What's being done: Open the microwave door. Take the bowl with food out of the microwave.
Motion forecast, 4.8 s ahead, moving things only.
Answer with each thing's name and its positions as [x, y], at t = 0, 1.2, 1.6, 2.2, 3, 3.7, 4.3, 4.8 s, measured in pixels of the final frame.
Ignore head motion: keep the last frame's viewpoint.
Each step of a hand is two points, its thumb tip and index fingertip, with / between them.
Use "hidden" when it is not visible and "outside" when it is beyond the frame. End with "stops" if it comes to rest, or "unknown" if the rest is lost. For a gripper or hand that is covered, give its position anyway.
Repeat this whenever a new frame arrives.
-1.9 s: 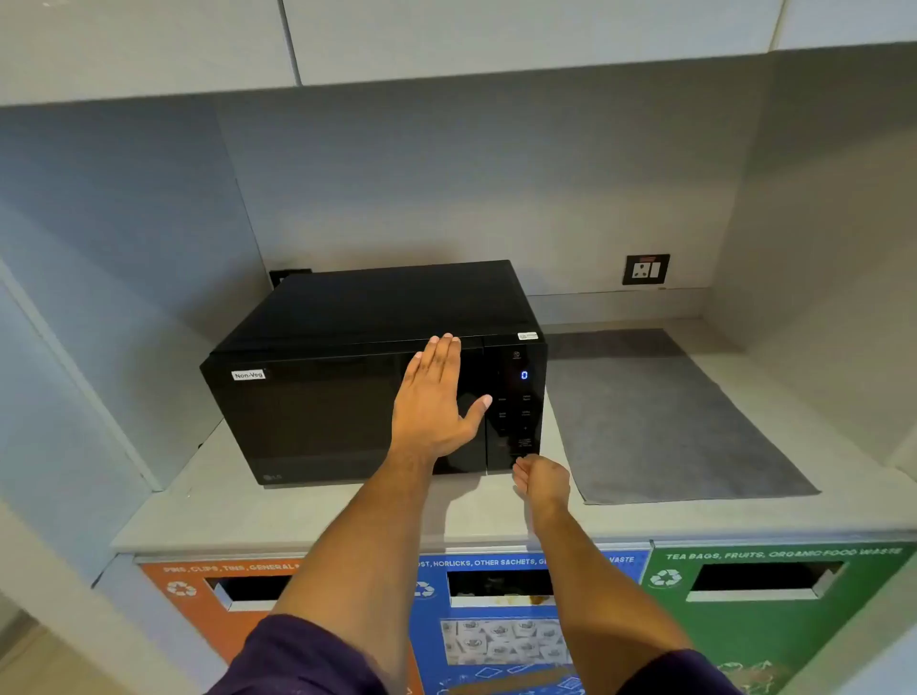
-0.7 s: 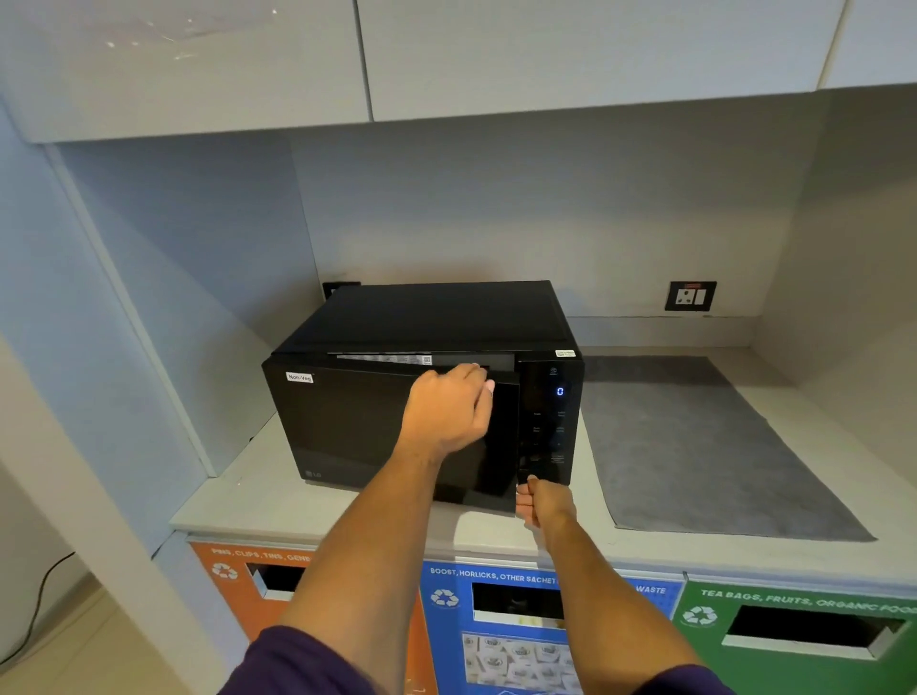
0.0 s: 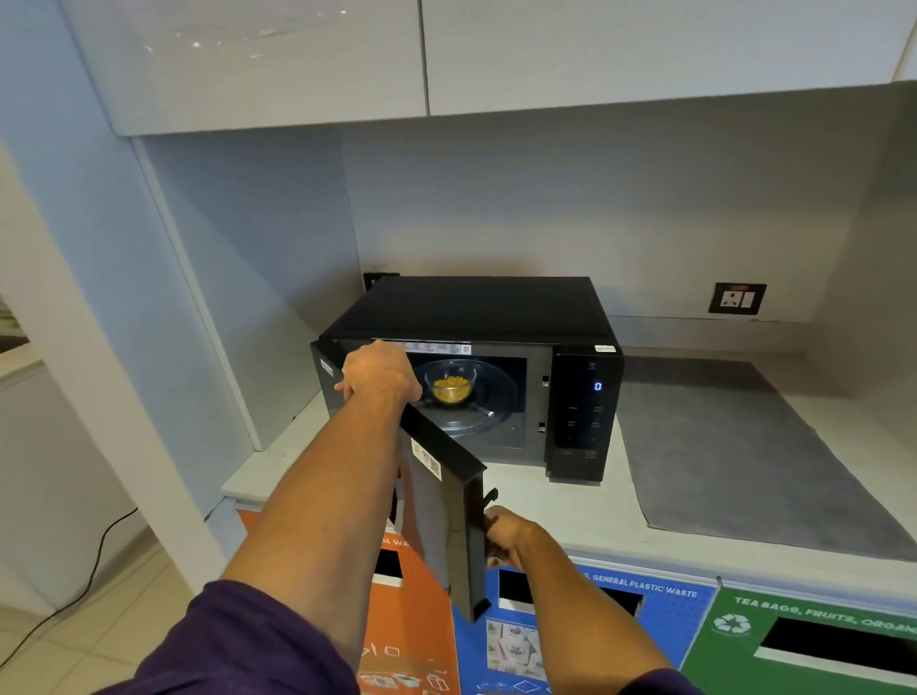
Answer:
black microwave door: [408, 473] [308, 513] [238, 521] [222, 520] [268, 457] stops
small glass bowl of yellow food: [451, 384] [451, 384] [451, 384] [451, 384] [451, 384] [457, 390] [458, 411] [496, 453]
left hand: [404, 392]/[385, 381] [294, 402]/[282, 385] unknown
right hand: [476, 534]/[470, 543] [305, 600]/[312, 605] [263, 583]/[268, 596] [303, 562]/[319, 565] [475, 381]/[489, 379] [469, 377]/[474, 382] [485, 391]/[473, 396] [530, 439]/[511, 440]

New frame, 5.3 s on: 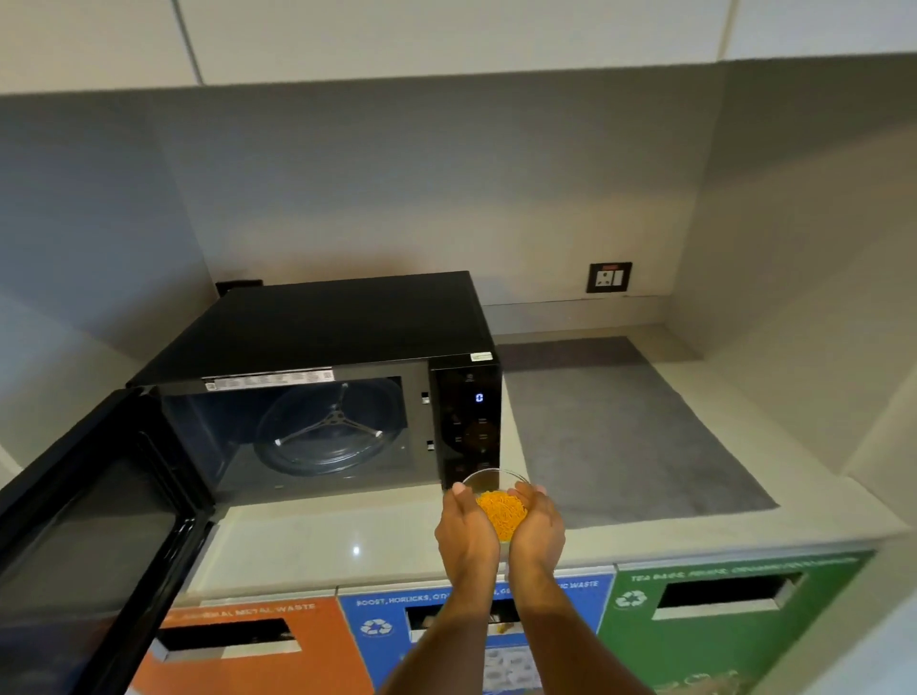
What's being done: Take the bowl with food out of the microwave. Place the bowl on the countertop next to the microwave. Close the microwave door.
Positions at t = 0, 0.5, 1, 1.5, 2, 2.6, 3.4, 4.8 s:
black microwave door: [83, 547] [83, 547] [83, 547] [83, 547] [83, 547] [83, 547] [83, 547] [125, 558]
small glass bowl of yellow food: [499, 509] [581, 467] [607, 420] [605, 406] stops
left hand: [455, 486]/[475, 498] [549, 443]/[558, 453] [582, 408]/[585, 413] [586, 406]/[583, 403] [591, 415]/[580, 407] [506, 527]/[490, 478] [302, 499]/[299, 444] [204, 437]/[160, 399]
right hand: [530, 489]/[513, 498] [617, 450]/[599, 456] [636, 410]/[623, 415] [632, 397]/[621, 396] [634, 409]/[641, 399] [537, 524]/[567, 484] [346, 543]/[374, 487] [194, 641]/[184, 656]

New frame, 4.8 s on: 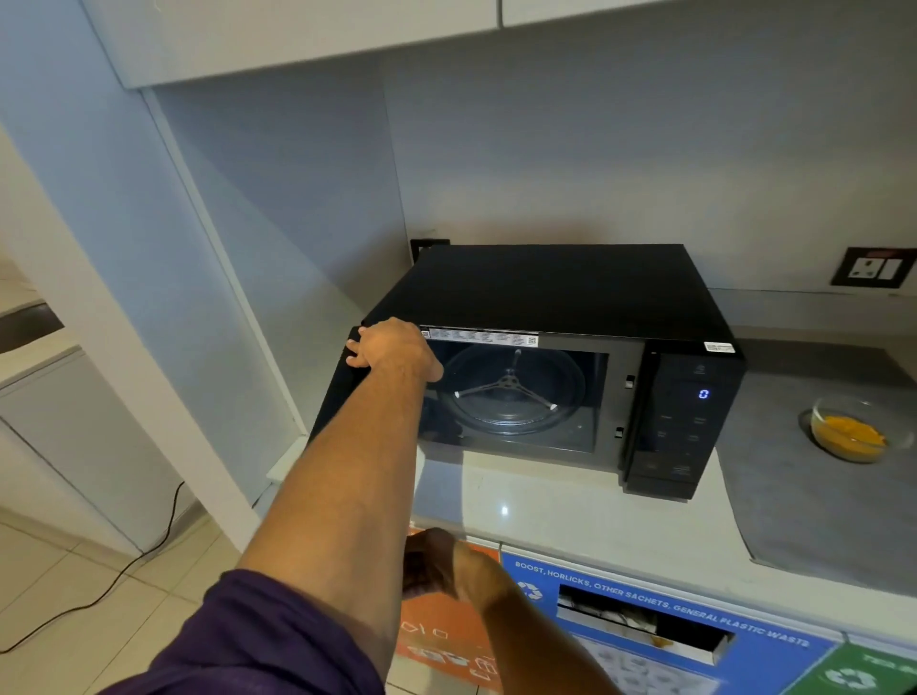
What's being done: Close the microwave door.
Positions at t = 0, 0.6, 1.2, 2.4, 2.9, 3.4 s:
black microwave door: [351, 466] [468, 474] [482, 444] [491, 406] stops
left hand: [419, 379]/[387, 339] [460, 358]/[438, 360] [490, 304]/[476, 310] [575, 346]/[557, 307] [577, 344]/[558, 307] [574, 380]/[556, 330]
right hand: [396, 551]/[385, 560] [554, 474]/[533, 468] [555, 436]/[540, 395] [621, 365]/[651, 344] [625, 360]/[654, 342] [653, 432]/[678, 376]

